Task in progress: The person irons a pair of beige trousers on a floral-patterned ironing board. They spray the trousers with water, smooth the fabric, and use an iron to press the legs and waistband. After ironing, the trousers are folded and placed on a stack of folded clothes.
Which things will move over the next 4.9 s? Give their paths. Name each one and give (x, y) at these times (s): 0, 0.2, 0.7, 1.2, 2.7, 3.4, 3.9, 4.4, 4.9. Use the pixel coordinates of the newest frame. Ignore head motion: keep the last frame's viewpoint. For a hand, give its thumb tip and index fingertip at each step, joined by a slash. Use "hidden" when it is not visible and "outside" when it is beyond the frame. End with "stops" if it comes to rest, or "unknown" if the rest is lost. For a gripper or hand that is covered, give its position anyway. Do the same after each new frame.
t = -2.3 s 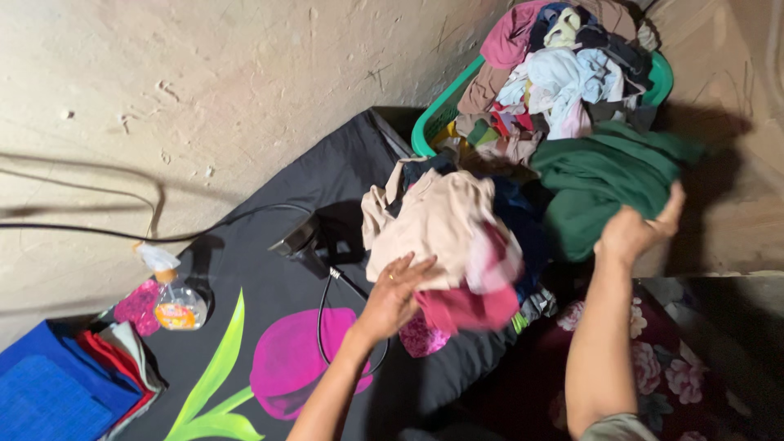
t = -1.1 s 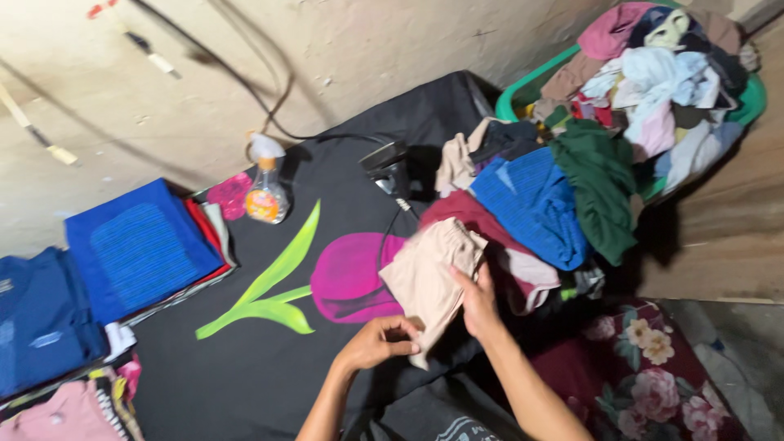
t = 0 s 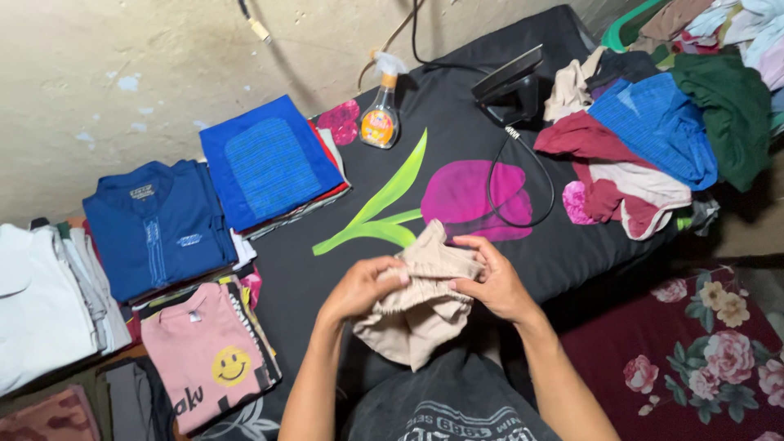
beige trousers: (416, 294) (410, 284) (406, 217) (406, 226) (403, 241) (414, 213) (413, 196) (502, 285) (399, 262)
left hand: (402, 282)/(404, 277) (391, 246)/(393, 251) (378, 281)/(365, 266) (417, 293)/(417, 284) (364, 198)/(366, 197) (415, 232)/(409, 217) (438, 250)/(442, 226) (504, 398)/(519, 403) (323, 196)/(321, 204)
right hand: (452, 279)/(455, 241) (436, 267)/(447, 239) (415, 256)/(412, 241) (429, 277)/(423, 270) (386, 238)/(375, 220) (405, 252)/(403, 244) (389, 187)/(382, 175) (442, 151)/(437, 137) (394, 284)/(384, 277)

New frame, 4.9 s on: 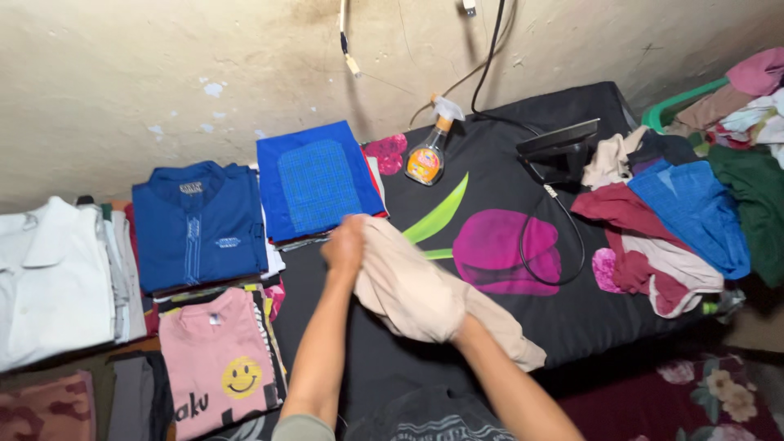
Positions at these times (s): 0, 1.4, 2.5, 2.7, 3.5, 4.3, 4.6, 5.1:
beige trousers: (419, 292) (391, 275) (367, 272) (369, 275) (366, 296) (350, 251) (347, 261) (360, 270)
left hand: (355, 217)/(350, 225) (248, 268)/(274, 240) (287, 296)/(299, 294) (299, 299)/(307, 301) (301, 319)/(311, 317) (238, 246)/(251, 236) (239, 282)/(246, 275) (346, 265)/(326, 241)
right hand: (412, 314)/(402, 305) (561, 254)/(549, 252) (507, 265)/(500, 270) (497, 273)/(496, 276) (516, 271)/(507, 270) (527, 195)/(518, 195) (506, 246)/(503, 242) (486, 274)/(488, 277)

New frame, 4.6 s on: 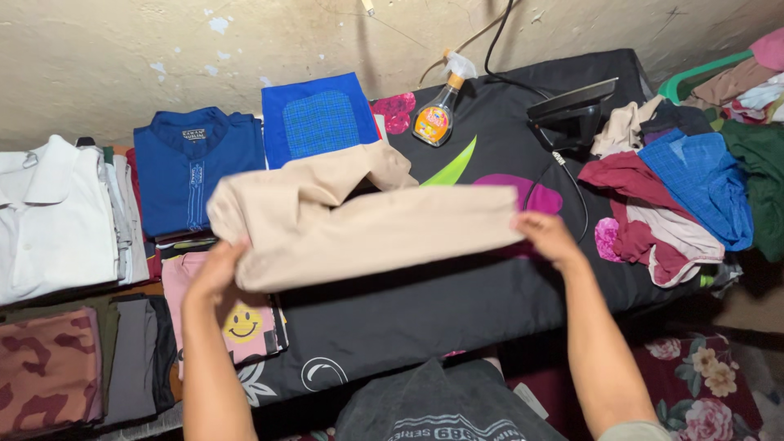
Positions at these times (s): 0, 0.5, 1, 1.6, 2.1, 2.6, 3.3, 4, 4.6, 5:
beige trousers: (355, 227) (368, 237) (358, 237) (357, 236) (355, 234) (365, 238) (352, 232) (368, 239) (378, 269) (376, 270)
clear spray bottle with orange label: (436, 113) (436, 113) (436, 113) (436, 113) (436, 113) (436, 113) (436, 113) (497, 180) (477, 250) (474, 234)
left hand: (247, 239)/(254, 233) (355, 230)/(336, 204) (480, 206)/(471, 196) (484, 210)/(476, 207) (483, 201)/(483, 197) (494, 235)/(494, 214) (393, 195)/(379, 164) (395, 290)/(387, 264) (301, 250)/(272, 253) (306, 268)/(286, 261)
right hand: (514, 224)/(511, 221) (492, 252)/(493, 254) (490, 250)/(491, 246) (495, 259)/(497, 261) (500, 247)/(506, 251) (507, 246)/(512, 230) (451, 160)/(463, 148) (488, 184)/(498, 162) (459, 245)/(473, 222) (459, 227)/(473, 204)

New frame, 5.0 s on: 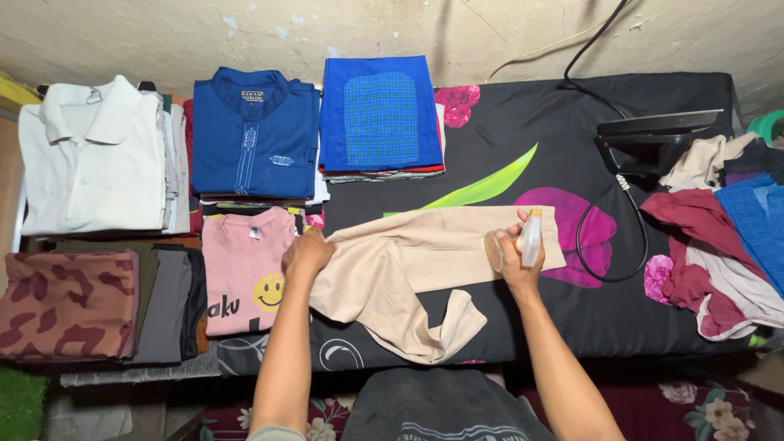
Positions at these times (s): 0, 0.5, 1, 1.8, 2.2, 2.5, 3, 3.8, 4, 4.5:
beige trousers: (404, 260) (399, 257) (398, 256) (375, 232) (376, 228) (375, 233) (378, 232) stops
clear spray bottle with orange label: (514, 245) (513, 246) (514, 244) (515, 243) (517, 230) (505, 163) stops
left hand: (336, 246)/(317, 235) (316, 227)/(299, 199) (373, 269)/(383, 253) (326, 265)/(321, 271) (328, 261)/(308, 247) (332, 254)/(309, 240) (327, 260)/(314, 250) (330, 286)/(313, 274) (337, 283)/(320, 275) (359, 299)/(346, 304)
right hand: (501, 235)/(519, 213) (498, 239)/(515, 217) (499, 236)/(516, 214) (501, 235)/(519, 213) (500, 235)/(513, 219) (486, 169)/(511, 156) (466, 238)/(490, 219) (443, 294)/(447, 248) (445, 288)/(441, 265) (458, 270)/(460, 255)

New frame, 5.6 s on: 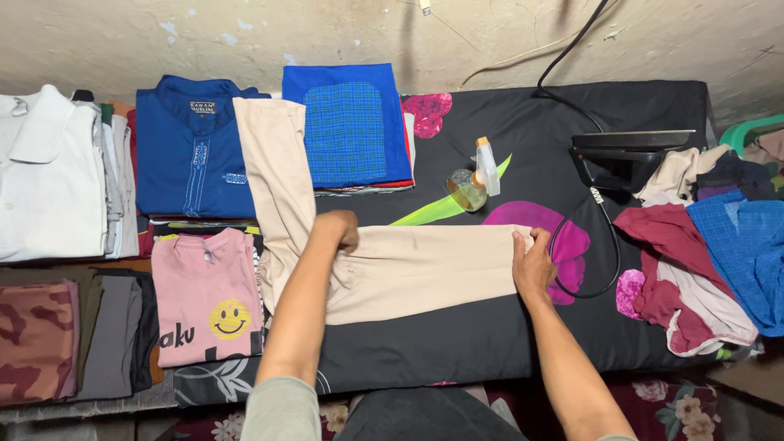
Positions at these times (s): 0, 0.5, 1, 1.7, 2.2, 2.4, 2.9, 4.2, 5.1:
clear spray bottle with orange label: (472, 183) (472, 183) (474, 176) (429, 229) (398, 237) (369, 231) (368, 229) (594, 272) (597, 318)
left hand: (348, 246)/(351, 233) (344, 234)/(340, 218) (398, 292)/(398, 286) (362, 316)/(365, 308) (331, 325)/(328, 320) (336, 306)/(337, 306) (339, 332)/(328, 332) (488, 305)/(493, 276) (511, 278)/(505, 244)
right hand: (517, 235)/(536, 231) (495, 220)/(533, 198) (458, 174)/(473, 164) (419, 243)/(431, 215) (392, 250)/(401, 221) (363, 249)/(367, 223) (358, 245)/(364, 219) (590, 253)/(591, 260) (578, 307)/(596, 286)

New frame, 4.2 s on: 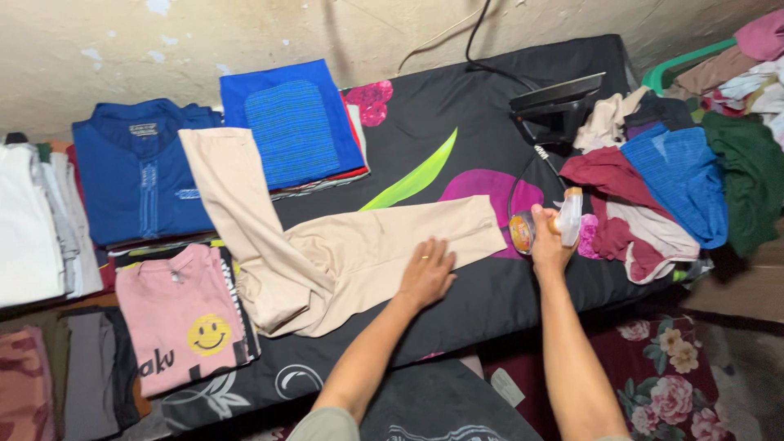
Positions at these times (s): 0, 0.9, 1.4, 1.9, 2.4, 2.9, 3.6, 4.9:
clear spray bottle with orange label: (543, 228) (549, 268) (504, 321) (456, 355) (527, 323) (500, 289) (431, 108) (434, 104)
black clothes iron: (557, 110) (557, 110) (557, 110) (557, 110) (557, 110) (557, 110) (557, 110) (550, 250)
left hand: (454, 278)/(453, 250) (469, 248)/(458, 218) (391, 263)/(370, 231) (287, 237)/(278, 220) (376, 255)/(362, 230) (415, 255)/(394, 224) (414, 257)/(394, 227) (473, 212)/(463, 196)
right hand: (535, 210)/(539, 217) (531, 261)/(544, 239) (482, 317)/(486, 306) (427, 352)/(434, 346) (510, 304)/(517, 301) (482, 302)/(495, 276) (418, 128)/(438, 102) (550, 242)/(570, 257)

